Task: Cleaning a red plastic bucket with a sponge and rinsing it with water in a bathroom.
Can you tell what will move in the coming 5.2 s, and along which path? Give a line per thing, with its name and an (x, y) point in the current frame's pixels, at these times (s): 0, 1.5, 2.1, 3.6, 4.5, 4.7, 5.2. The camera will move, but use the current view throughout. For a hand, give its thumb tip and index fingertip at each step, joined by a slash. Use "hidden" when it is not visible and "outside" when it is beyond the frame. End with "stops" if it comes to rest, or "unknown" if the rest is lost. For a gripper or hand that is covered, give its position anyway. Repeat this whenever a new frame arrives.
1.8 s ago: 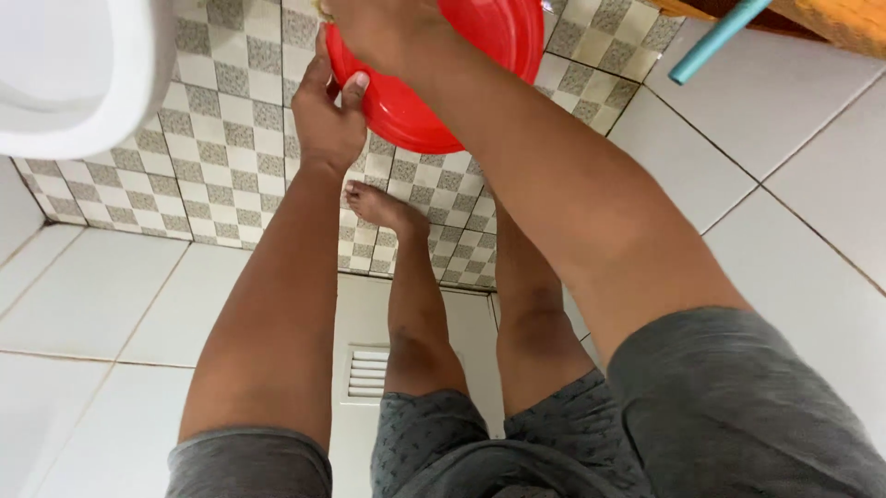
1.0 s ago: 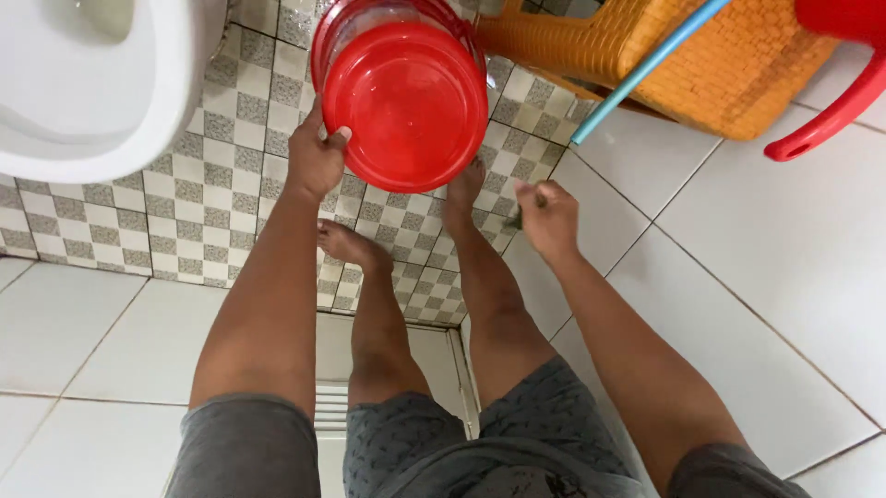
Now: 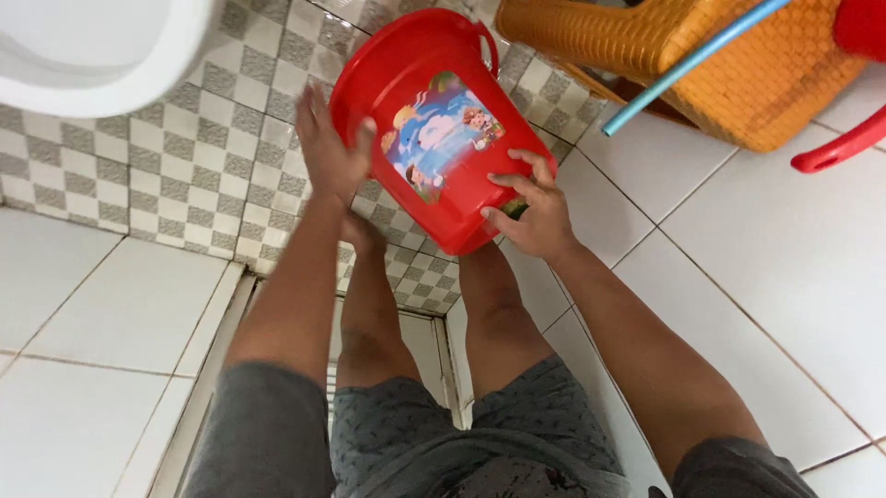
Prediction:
red plastic bucket: (440, 131) (443, 233) (488, 227) (412, 164) (449, 185) (426, 193) (365, 198)
green and yellow sponge: (514, 209) hidden (485, 241) hidden hidden hidden hidden
left hand: (371, 121)/(313, 83) (382, 213)/(360, 230) (417, 194)/(411, 221) (461, 247)/(458, 229) (352, 204)/(352, 155) (335, 233)/(326, 181) (363, 270)/(365, 219)
right hand: (486, 215)/(492, 180) (811, 307)/(809, 300) (482, 208)/(478, 204) (483, 153)/(494, 147) (540, 206)/(554, 192) (504, 168)/(501, 163) (458, 147)/(453, 141)

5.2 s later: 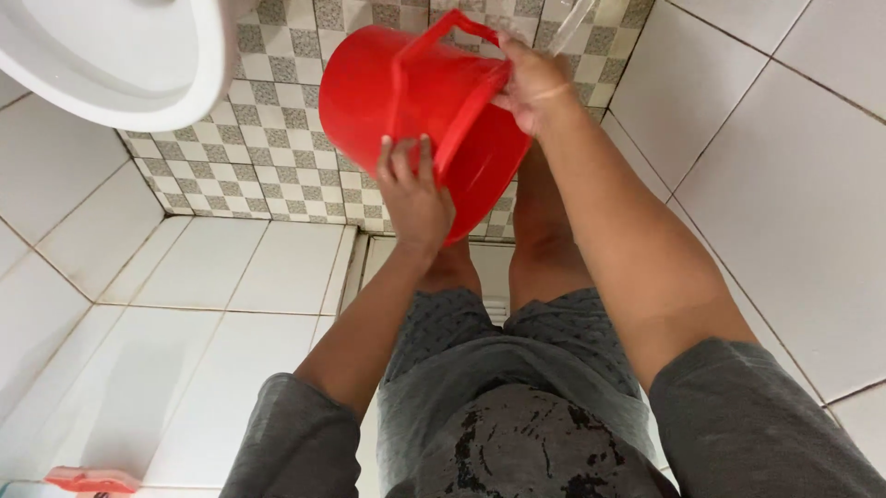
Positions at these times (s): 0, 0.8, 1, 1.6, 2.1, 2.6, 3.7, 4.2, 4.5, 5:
red plastic bucket: (422, 118) (448, 78) (454, 74) (455, 81) (479, 80) (442, 72) (465, 55) (464, 63) (459, 57) (466, 53)
left hand: (436, 187)/(424, 136) (492, 89)/(485, 63) (530, 54)/(515, 51) (514, 70)/(506, 79) (479, 113)/(471, 116) (471, 155)/(469, 151) (522, 87)/(505, 79) (487, 174)/(473, 161) (504, 161)/(496, 140) (474, 172)/(463, 152)
right hand: (503, 35)/(502, 33) (537, 87)/(567, 75) (541, 90)/(582, 67) (478, 140)/(543, 80) (517, 92)/(502, 64) unknown

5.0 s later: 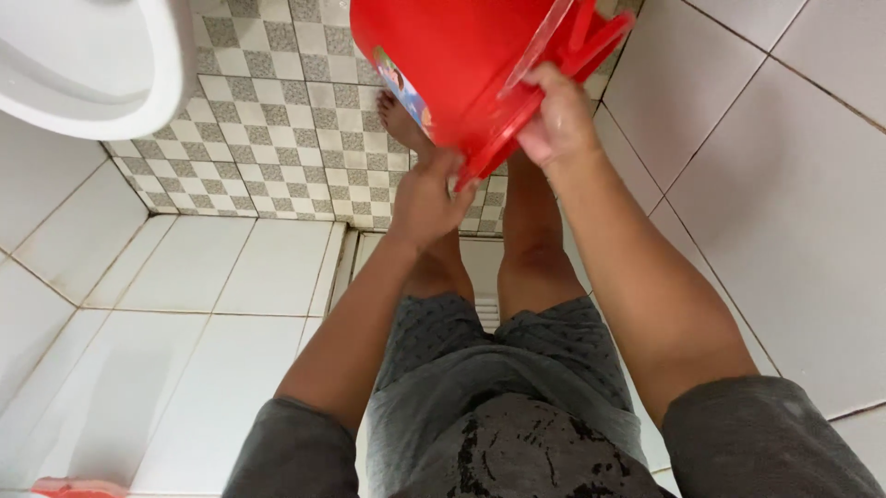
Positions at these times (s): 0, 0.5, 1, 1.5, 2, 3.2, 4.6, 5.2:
red plastic bucket: (471, 62) (470, 69) (475, 73) (507, 85) (543, 90) (574, 114) (573, 117) (564, 125)
left hand: (477, 183)/(466, 163) (471, 183)/(469, 159) (499, 128)/(491, 119) (551, 23)/(533, 21) (540, 19)/(537, 15) (484, 13)/(484, 9) (481, 23)/(486, 36) (484, 11)/(478, 37)
right hand: (530, 69)/(522, 57) (526, 62)/(519, 53) (534, 80)/(527, 68) (523, 142)/(523, 121) (511, 172)/(511, 179) (532, 230)/(536, 230) (562, 244)/(559, 230) (564, 258)/(556, 238)

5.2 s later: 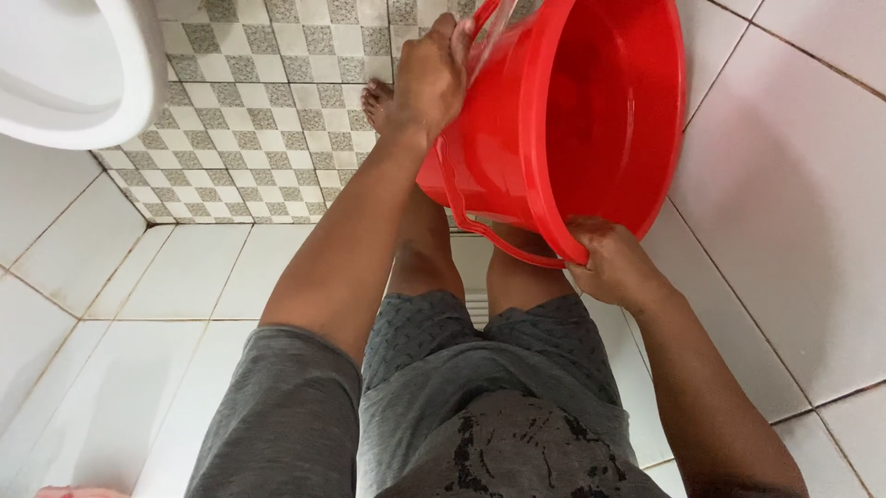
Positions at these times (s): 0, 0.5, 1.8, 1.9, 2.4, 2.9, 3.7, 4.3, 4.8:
red plastic bucket: (554, 127) (569, 121) (485, 83) (484, 90) (519, 81) (516, 82) (446, 96) (467, 89) (434, 83)
left hand: (468, 24)/(465, 49) (491, 53)/(453, 19) (509, 189)/(486, 175) (507, 203)/(495, 188) (482, 68)/(443, 26) (426, 110)/(401, 85) (353, 144)/(332, 120) (379, 142)/(348, 113) (351, 127)/(335, 111)
right hand: (563, 257)/(554, 238) (564, 248)/(544, 220) outside (481, 28)/(474, 20) (474, 152)/(473, 133) (611, 85)/(610, 72) (551, 114)/(556, 89) (565, 99)/(558, 79) (534, 94)/(529, 81)

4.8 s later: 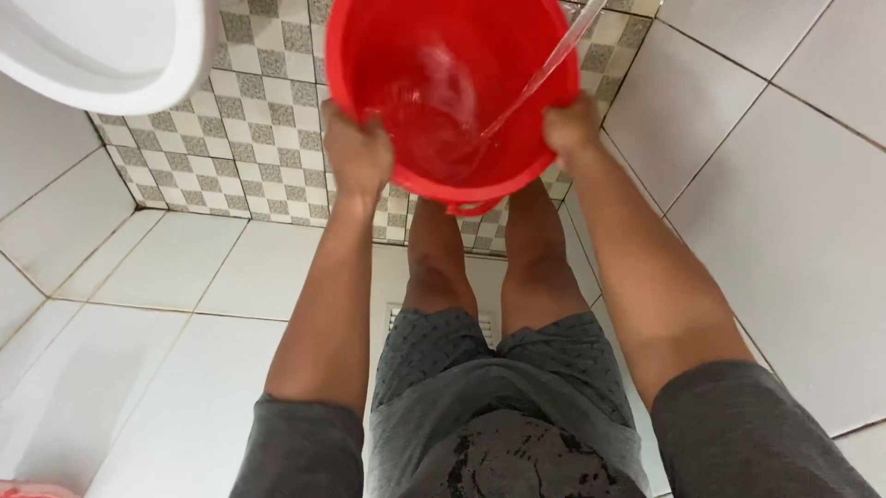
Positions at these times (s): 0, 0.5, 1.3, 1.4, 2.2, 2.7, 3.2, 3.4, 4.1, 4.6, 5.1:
red plastic bucket: (453, 86) (457, 81) (457, 80) (455, 99) (475, 134) (435, 107) (435, 112) (433, 108) (451, 111) (456, 127) (476, 129)
left hand: (365, 119)/(350, 101) (369, 122)/(355, 99) (488, 182)/(449, 154) (491, 194)/(450, 175) (371, 119)/(381, 159) (327, 151)/(353, 137) (345, 168)/(372, 155) (367, 171)/(396, 152) (428, 196)/(442, 182) (441, 94)/(402, 57) (530, 54)/(505, 31)
right hand: (546, 109)/(543, 96) (563, 99)/(567, 73) (552, 109)/(547, 100) (546, 112)/(537, 101) (497, 50)/(484, 52) (502, 60)/(489, 57) (498, 89)/(492, 86) (483, 100)/(478, 96) (523, 121)/(513, 120) (506, 155)/(504, 146) (515, 186)/(520, 169)

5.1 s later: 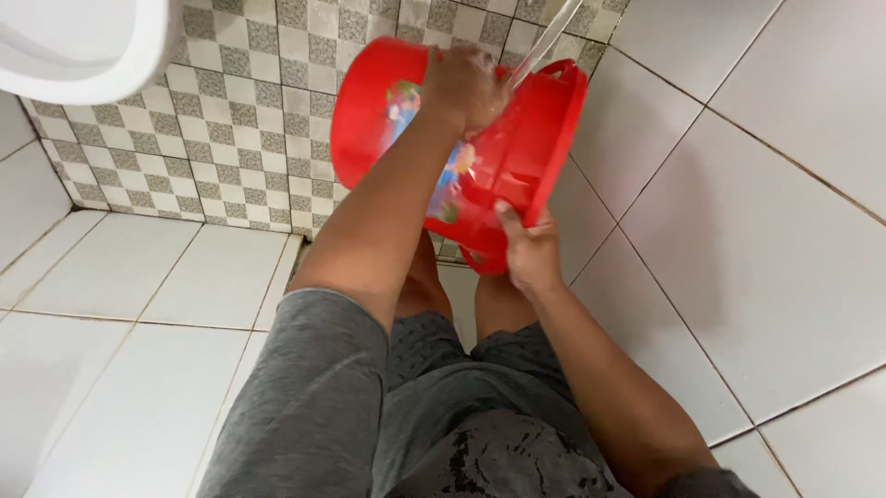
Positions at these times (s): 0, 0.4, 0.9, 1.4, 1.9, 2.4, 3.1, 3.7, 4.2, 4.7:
red plastic bucket: (464, 145) (520, 142) (500, 126) (473, 120) (459, 118) (448, 115) (478, 105) (492, 114) (512, 99) (454, 145)
left hand: (517, 81)/(493, 59) (431, 54)/(415, 73) (406, 122)/(385, 113) (454, 123)/(434, 94) (494, 210)/(480, 180) (466, 232)/(451, 194) (527, 139)/(516, 131) (487, 230)/(484, 218) (512, 182)/(499, 164) (433, 216)/(419, 197)
right hand: (500, 201)/(505, 186) (565, 213)/(564, 199) (625, 150)/(579, 134) (510, 206)/(502, 198) (573, 92)/(524, 92) (496, 98)/(491, 98) (543, 147)/(530, 159) (523, 56)/(532, 88) (530, 97)/(516, 101) outside

